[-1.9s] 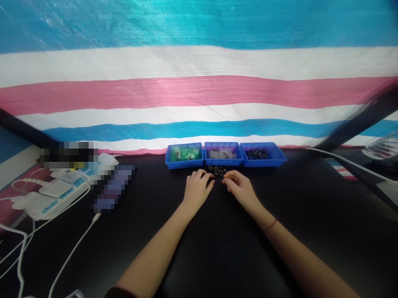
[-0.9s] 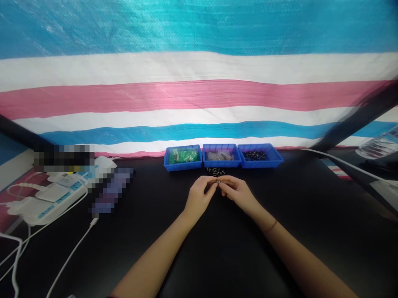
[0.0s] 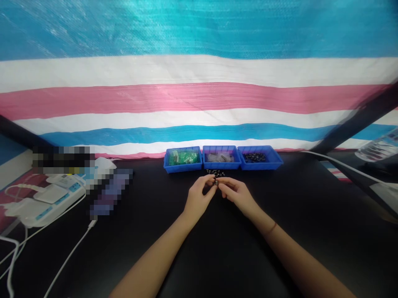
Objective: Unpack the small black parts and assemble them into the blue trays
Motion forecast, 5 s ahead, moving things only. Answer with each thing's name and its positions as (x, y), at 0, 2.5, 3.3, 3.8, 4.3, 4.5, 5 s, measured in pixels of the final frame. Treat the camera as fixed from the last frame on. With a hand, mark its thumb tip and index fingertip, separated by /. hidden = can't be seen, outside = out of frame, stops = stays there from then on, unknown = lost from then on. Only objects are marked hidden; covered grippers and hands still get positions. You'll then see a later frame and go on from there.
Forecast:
left hand: (214, 187)/(215, 177) (209, 185)/(212, 177) (209, 183)/(210, 180) (215, 186)/(218, 184) stops

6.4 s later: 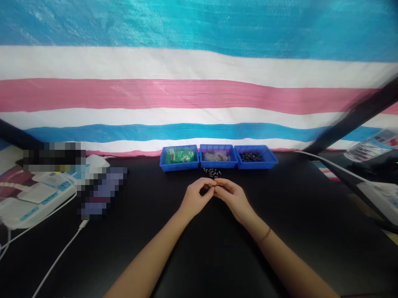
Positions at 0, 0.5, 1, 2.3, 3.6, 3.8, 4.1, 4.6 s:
left hand: (213, 187)/(216, 184) (213, 185)/(218, 180) (204, 177)/(205, 168) (209, 176)/(213, 173) (210, 177)/(213, 173) stops
right hand: (217, 187)/(215, 180) (234, 167)/(234, 168) (240, 163)/(239, 161) (216, 180)/(210, 176) (217, 179)/(213, 178) (216, 180)/(212, 180) (216, 179)/(212, 179) (217, 179)/(214, 178)

